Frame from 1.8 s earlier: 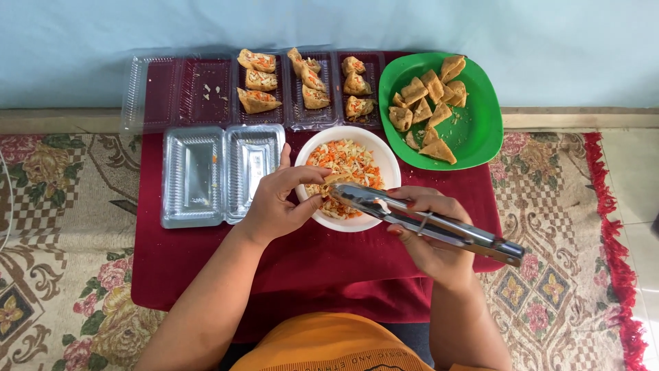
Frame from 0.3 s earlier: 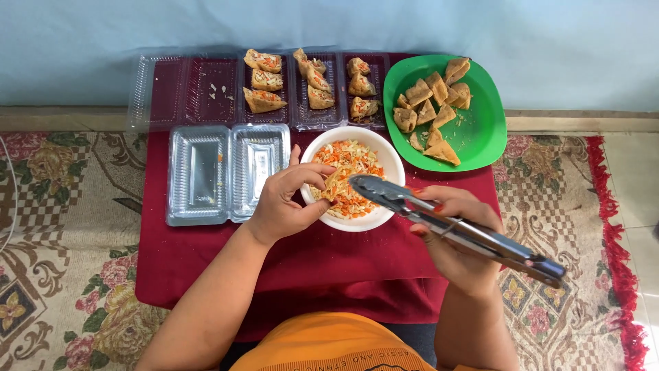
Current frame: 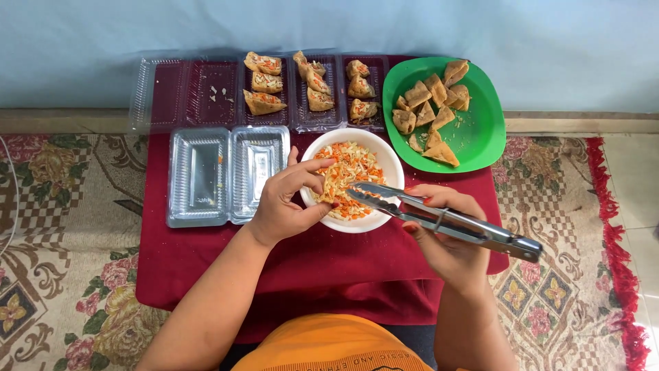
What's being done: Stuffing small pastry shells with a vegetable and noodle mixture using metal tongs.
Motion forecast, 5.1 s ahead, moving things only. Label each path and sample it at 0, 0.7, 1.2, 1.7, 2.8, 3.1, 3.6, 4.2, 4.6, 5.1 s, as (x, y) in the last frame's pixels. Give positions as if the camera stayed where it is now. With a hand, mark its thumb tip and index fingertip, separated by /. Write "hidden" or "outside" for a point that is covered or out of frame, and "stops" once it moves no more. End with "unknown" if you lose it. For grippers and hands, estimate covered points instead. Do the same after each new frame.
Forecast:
metal tongs: (441, 222) (438, 220) (430, 198) (426, 210) (394, 148) (433, 108) (438, 109) (400, 142) (355, 166) (409, 140)
golden fried pastry shell: (328, 182) (324, 185) (325, 180) (321, 172) (330, 138) (332, 139) (333, 157) (328, 153) stops
left hand: (334, 203)/(316, 198) (333, 198)/(321, 179) (331, 191)/(320, 172) (329, 185)/(318, 173) (340, 165)/(325, 137) (341, 162)/(331, 135) (336, 184)/(328, 129) (331, 175)/(317, 127) stops
right hand: (400, 221)/(430, 207) (399, 222)/(418, 203) (395, 199)/(422, 182) (398, 215)/(407, 201) (382, 175)/(371, 153) (407, 142)/(398, 115) (399, 148)/(396, 115) (390, 164)/(369, 149) (361, 181)/(338, 170) (397, 161)/(378, 150)

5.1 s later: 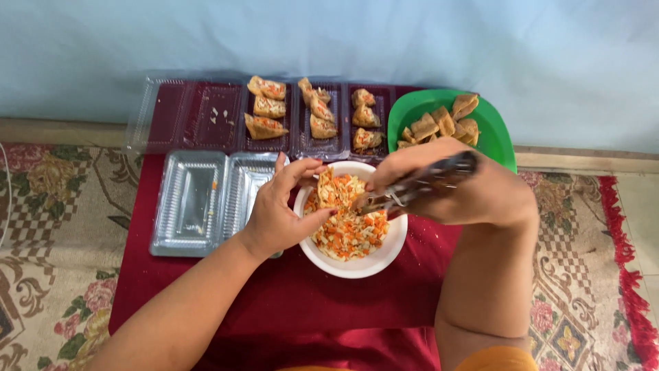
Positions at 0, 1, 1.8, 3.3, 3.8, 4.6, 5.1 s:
metal tongs: (414, 188) (437, 195) (415, 201) (409, 214) (421, 202) (409, 211) (391, 202)
golden fried pastry shell: (325, 189) (326, 199) (326, 199) (324, 200) (324, 201) (325, 202) (321, 186)
left hand: (328, 214)/(316, 166) (328, 225)/(328, 181) (326, 225)/(328, 182) (327, 224)/(324, 182) (326, 225)/(325, 181) (328, 226)/(326, 184) (322, 211)/(309, 165)
right hand: (399, 209)/(379, 197) (430, 213)/(393, 195) (409, 216)/(375, 200) (403, 225)/(369, 211) (419, 224)/(381, 202) (402, 222)/(371, 205) (377, 221)/(359, 204)

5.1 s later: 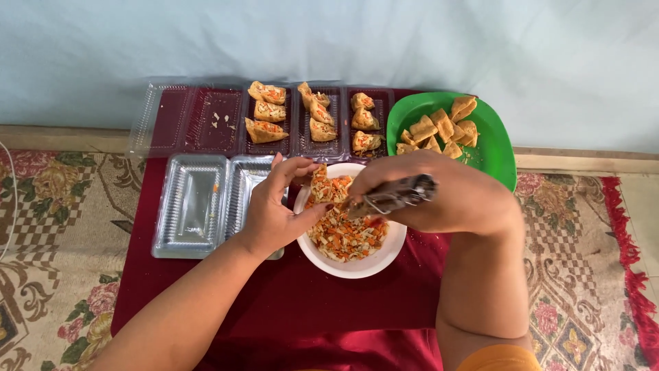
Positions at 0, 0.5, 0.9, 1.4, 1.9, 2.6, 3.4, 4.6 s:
metal tongs: (388, 199) (356, 198) (455, 196) (434, 194) (401, 197) (417, 199) (429, 266) (416, 284)
golden fried pastry shell: (321, 187) (321, 186) (329, 197) (327, 198) (327, 196) (323, 196) (318, 200) (311, 194)
left hand: (323, 211)/(309, 166) (328, 208)/(311, 168) (330, 221)/(322, 176) (329, 224)/(324, 181) (328, 218)/(328, 195) (326, 218)/(325, 195) (330, 215)/(319, 178) (319, 211)/(290, 169)
right hand: (375, 218)/(357, 201) (361, 209)/(337, 206) (429, 211)/(415, 198) (424, 207)/(395, 196) (395, 214)/(364, 198) (411, 227)/(380, 204) (391, 257)/(413, 247) (385, 270)/(403, 266)

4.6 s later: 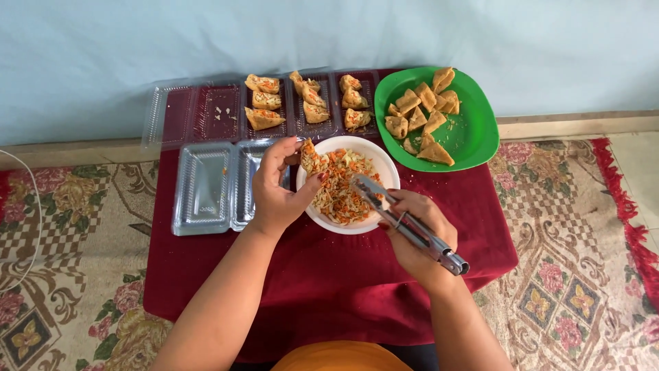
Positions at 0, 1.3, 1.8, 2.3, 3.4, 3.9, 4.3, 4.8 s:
metal tongs: (408, 224) (400, 208) (420, 214) (406, 219) (399, 227) stops
golden fried pastry shell: (312, 161) (318, 166) (320, 174) (319, 171) (320, 177) (325, 178) (326, 180) (325, 174)
left hand: (320, 176)/(292, 140) (327, 182)/(306, 144) (330, 182)/(323, 160) (332, 186)/(322, 152) (326, 180)/(331, 167) (326, 183)/(332, 173) (320, 187)/(335, 172) (322, 182)/(326, 171)
right hand: (381, 215)/(395, 209) (371, 207)/(393, 196) (394, 215)/(417, 200) (377, 217)/(399, 207) (369, 225)/(389, 214) (368, 225)/(388, 214) (368, 229)/(388, 218) (372, 230)/(392, 217)

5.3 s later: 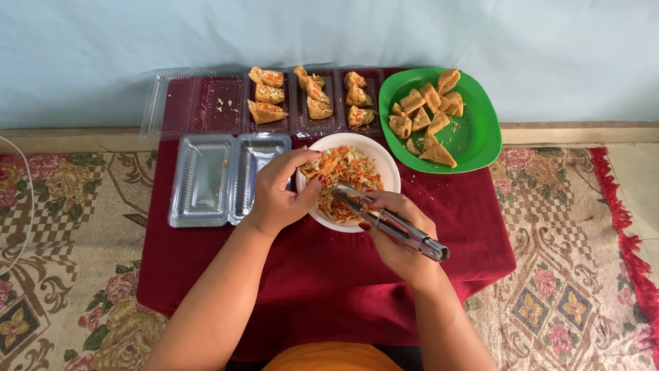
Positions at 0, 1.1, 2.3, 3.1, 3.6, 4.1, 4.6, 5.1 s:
metal tongs: (389, 222) (389, 219) (441, 217) (384, 223) (426, 221) (418, 209) (437, 195) (433, 206)
golden fried pastry shell: (312, 168) (309, 161) (323, 170) (320, 172) (318, 172) (319, 173) (327, 174) (326, 172)
left hand: (319, 174)/(318, 156) (319, 170)/(308, 142) (324, 179)/(327, 161) (325, 180)/(326, 160) (327, 183)/(325, 158) (327, 182)/(327, 158) (329, 180)/(328, 170) (325, 184)/(326, 169)
right hand: (362, 217)/(373, 207) (364, 211)/(370, 204) (403, 215)/(426, 204) (362, 221)/(366, 210) (386, 221)/(410, 211) (383, 211)/(405, 198) (432, 197)/(450, 186) (417, 217)/(445, 197)

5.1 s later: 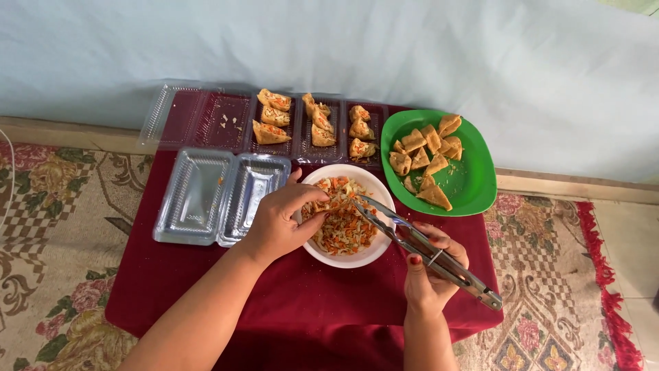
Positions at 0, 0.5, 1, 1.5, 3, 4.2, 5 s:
metal tongs: (426, 250) (416, 252) (411, 250) (411, 249) (421, 256) stops
golden fried pastry shell: (322, 203) (327, 195) (330, 204) (330, 201) (336, 204) (333, 194) (332, 194)
left hand: (320, 215)/(323, 200) (313, 214)/(331, 191) (316, 210)/(332, 203) (323, 212)/(337, 193) (334, 216)/(332, 192) (338, 192)/(335, 184) (337, 203)/(337, 192)
right hand: (410, 259)/(439, 242) (400, 258)/(426, 245) (390, 253)/(411, 246) (394, 249)/(413, 242) (410, 255)/(428, 246) stops

